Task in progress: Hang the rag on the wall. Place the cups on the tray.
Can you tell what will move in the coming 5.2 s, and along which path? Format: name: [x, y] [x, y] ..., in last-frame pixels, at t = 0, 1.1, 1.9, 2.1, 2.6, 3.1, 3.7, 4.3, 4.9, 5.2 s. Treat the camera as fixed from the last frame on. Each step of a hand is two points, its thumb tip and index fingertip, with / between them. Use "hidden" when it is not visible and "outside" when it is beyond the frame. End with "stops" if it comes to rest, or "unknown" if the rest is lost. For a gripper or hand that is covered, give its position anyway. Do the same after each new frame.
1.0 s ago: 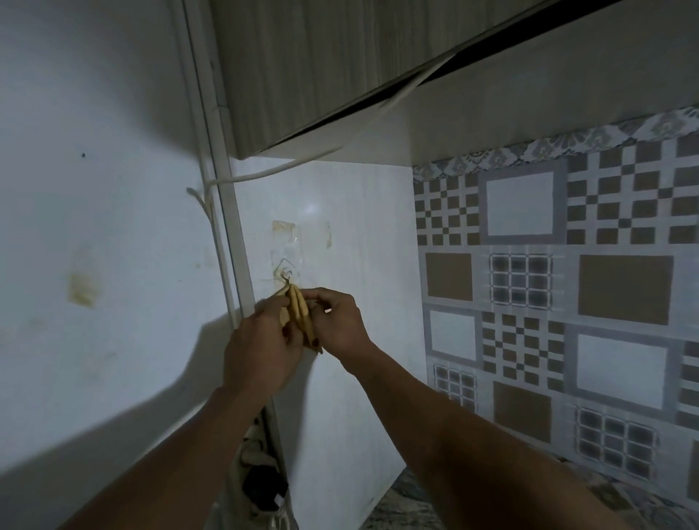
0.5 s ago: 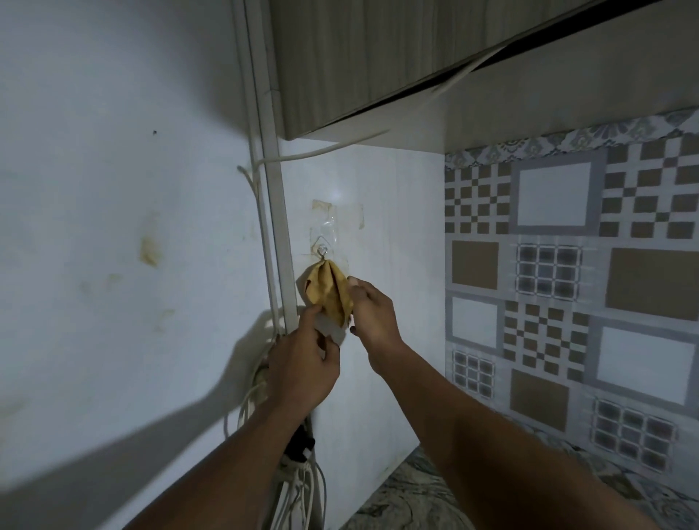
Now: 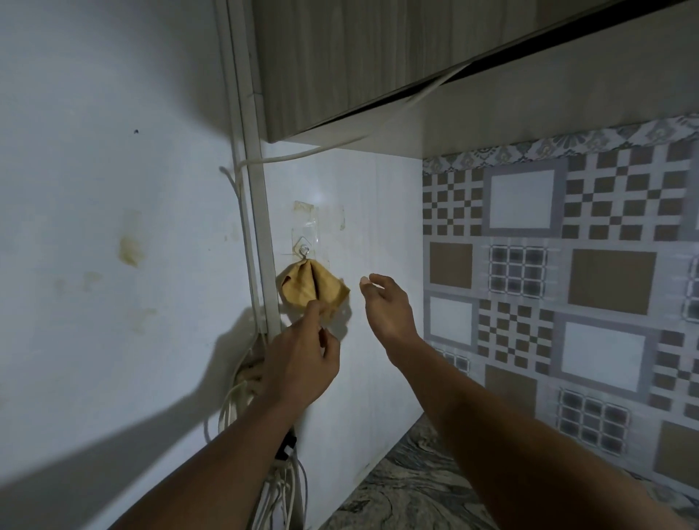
yellow rag: [312, 286] [343, 279] hidden hidden hidden hidden hidden hidden hidden hidden
left hand: [330, 330]/[328, 304] outside/[561, 521] outside outside outside outside outside outside outside outside
right hand: [366, 277]/[369, 273] outside outside outside outside outside outside outside outside outside

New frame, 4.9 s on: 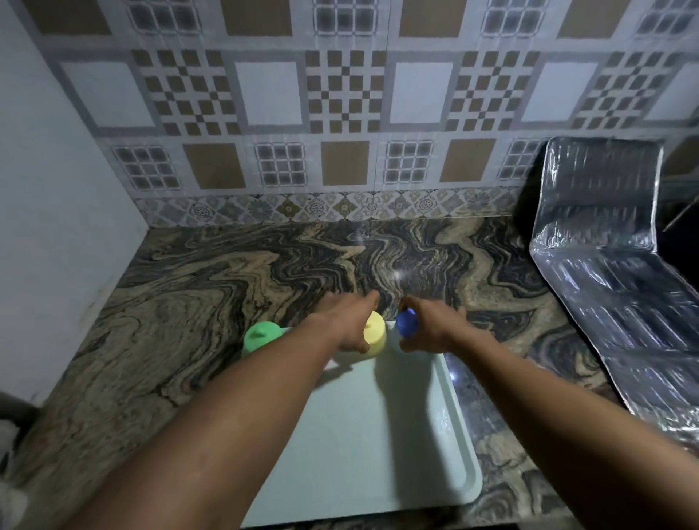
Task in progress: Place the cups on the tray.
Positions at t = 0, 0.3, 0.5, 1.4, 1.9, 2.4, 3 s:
yellow lidded cup: [374, 333] [381, 343] [376, 346] [336, 246] stops
blue lidded cup: [406, 326] [409, 340] [412, 344] [355, 243] stops
pale green plastic tray: [355, 415] [355, 415] [355, 415] [352, 392] [341, 320] [340, 302] [338, 278]
left hand: [368, 349]/[370, 307] [375, 359]/[378, 316] [381, 349]/[378, 301] [327, 438]/[314, 383] [319, 335]/[307, 302] [320, 311]/[307, 282] [319, 281]/[309, 255]
right hand: [402, 347]/[402, 316] [406, 357]/[408, 311] [404, 347]/[422, 302] [354, 421]/[369, 377] [339, 324]/[353, 299] [338, 298]/[350, 277] [335, 268]/[348, 252]

